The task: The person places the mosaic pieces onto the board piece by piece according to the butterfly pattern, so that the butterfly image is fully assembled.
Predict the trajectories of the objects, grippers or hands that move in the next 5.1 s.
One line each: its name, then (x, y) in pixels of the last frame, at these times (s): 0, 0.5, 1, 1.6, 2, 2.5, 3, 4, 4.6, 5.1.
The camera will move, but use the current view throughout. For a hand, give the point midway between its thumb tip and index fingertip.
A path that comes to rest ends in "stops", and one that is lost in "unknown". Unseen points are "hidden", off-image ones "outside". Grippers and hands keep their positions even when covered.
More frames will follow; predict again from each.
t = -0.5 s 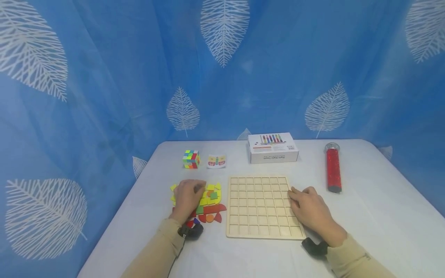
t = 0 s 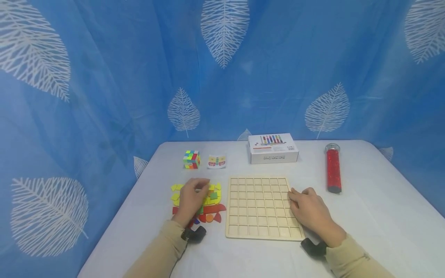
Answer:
yellow mosaic piece: (208, 186) (234, 186) stops
yellow square mosaic piece: (212, 188) hidden hidden hidden hidden hidden hidden hidden (212, 186) (223, 182)
left hand: (211, 185) (233, 184) (235, 186) (237, 185) (238, 188) (236, 188) (234, 185) (213, 187) (213, 188) (225, 183)

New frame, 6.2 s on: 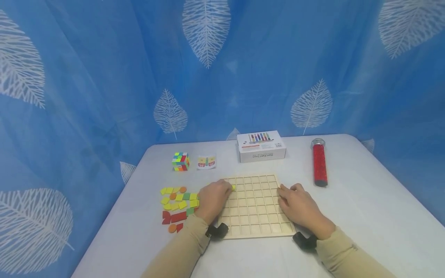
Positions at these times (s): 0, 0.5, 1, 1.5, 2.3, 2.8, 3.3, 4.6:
yellow mosaic piece: (208, 186) (208, 186) (208, 186) (208, 186) (209, 186) (211, 182) (229, 180) (238, 190)
left hand: (233, 190) (235, 194) (234, 195) (213, 184) (211, 187) (213, 184) (226, 181) (238, 190)

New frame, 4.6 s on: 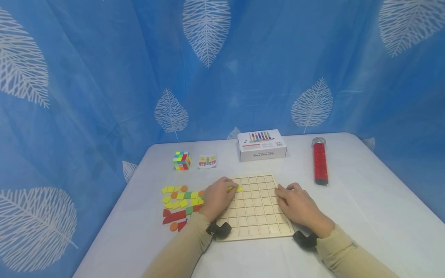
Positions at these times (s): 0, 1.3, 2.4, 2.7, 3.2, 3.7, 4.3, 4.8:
orange round mosaic piece: hidden hidden (238, 179) (248, 187) stops
left hand: (239, 188) (203, 194) (239, 180) (246, 186) (250, 188) (250, 189) (218, 175) (158, 186)

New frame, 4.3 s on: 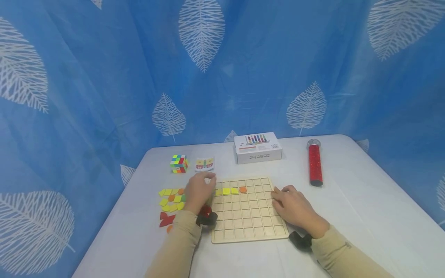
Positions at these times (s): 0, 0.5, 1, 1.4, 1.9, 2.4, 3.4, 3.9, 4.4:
yellow mosaic piece: (162, 193) (162, 193) (162, 193) (163, 192) (160, 189) (171, 184) (220, 187) (230, 182) (231, 182)
left hand: (215, 177) (155, 188) (161, 194) (162, 196) (158, 189) (169, 183) (220, 183) (223, 179) (233, 183)

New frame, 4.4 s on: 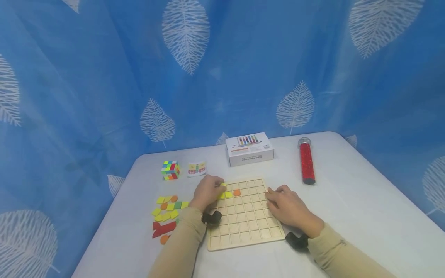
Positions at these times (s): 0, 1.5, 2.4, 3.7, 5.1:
yellow mosaic piece: (224, 185) (246, 192) (247, 191) hidden (245, 191)
left hand: (226, 186) (248, 189) (248, 195) (246, 199) (202, 201)

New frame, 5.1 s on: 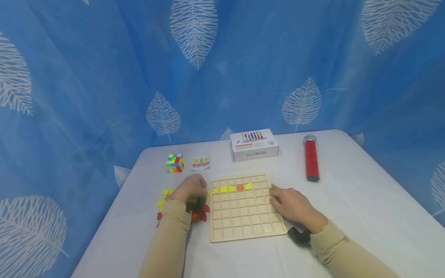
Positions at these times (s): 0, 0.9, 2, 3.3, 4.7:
yellow square mosaic piece: hidden (203, 186) (246, 183) (256, 185) (256, 185)
left hand: (206, 195) (204, 190) (248, 185) (223, 178) (176, 189)

